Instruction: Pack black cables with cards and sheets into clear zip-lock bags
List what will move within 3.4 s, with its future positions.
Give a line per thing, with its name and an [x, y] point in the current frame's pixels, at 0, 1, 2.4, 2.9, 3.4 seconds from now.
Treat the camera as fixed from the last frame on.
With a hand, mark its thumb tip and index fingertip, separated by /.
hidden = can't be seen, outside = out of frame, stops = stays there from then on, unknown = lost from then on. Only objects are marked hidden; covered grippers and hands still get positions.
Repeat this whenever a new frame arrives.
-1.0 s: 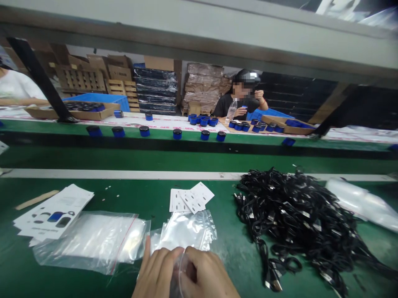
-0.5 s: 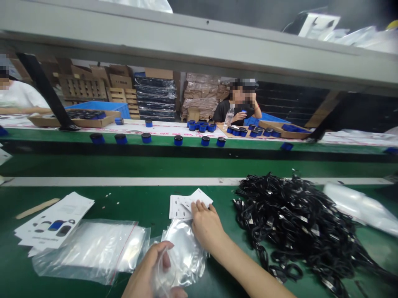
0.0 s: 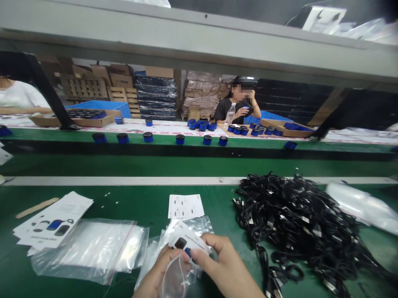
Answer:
clear zip-lock bag: [173, 279] [182, 282] hidden [185, 287] [181, 277]
white printed instruction card: [187, 241] [195, 277] hidden hidden hidden
coiled black USB cable: [266, 270] [266, 270] [266, 270] [266, 270] [253, 268]
left hand: [177, 245]/[185, 251] [163, 277]/[180, 258] unknown
right hand: [193, 249]/[195, 260] [200, 290]/[195, 265] unknown

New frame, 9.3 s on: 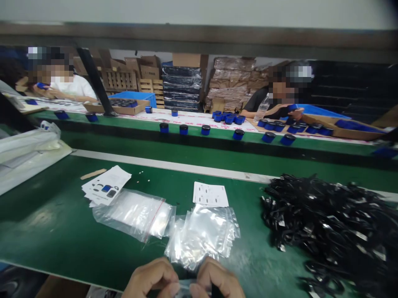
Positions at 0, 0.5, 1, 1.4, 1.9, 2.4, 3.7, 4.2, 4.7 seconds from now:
clear zip-lock bag: hidden hidden hidden [208, 237] [207, 246] [204, 249] [216, 257] [214, 260] [209, 254]

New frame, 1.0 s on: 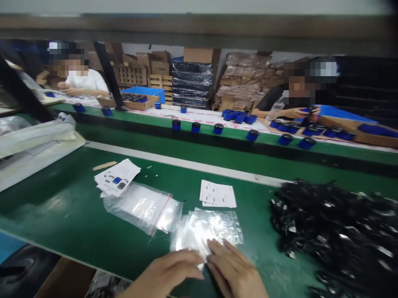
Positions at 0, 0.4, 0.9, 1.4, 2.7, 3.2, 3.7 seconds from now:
clear zip-lock bag: hidden [214, 236] [213, 244] [210, 247] [223, 257] [220, 259] [216, 252]
left hand: outside/[200, 279] [213, 274]/[213, 259] [208, 257]/[212, 238] [202, 227]/[209, 226] unknown
right hand: [215, 264]/[207, 259] [232, 249]/[228, 235] [226, 249]/[228, 252] [227, 245]/[225, 247] [220, 258]/[221, 266] [220, 261]/[216, 264] [223, 263]/[217, 263]

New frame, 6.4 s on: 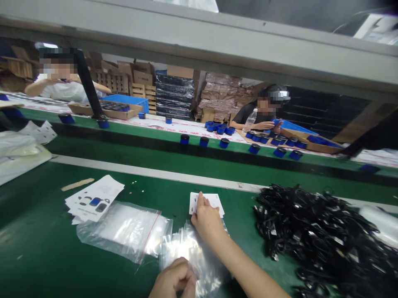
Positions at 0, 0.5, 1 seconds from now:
white printed instruction card: [207, 204] [208, 197] [206, 252]
right hand: [200, 215]/[201, 193] [216, 203]/[209, 202] [212, 270]/[205, 273]

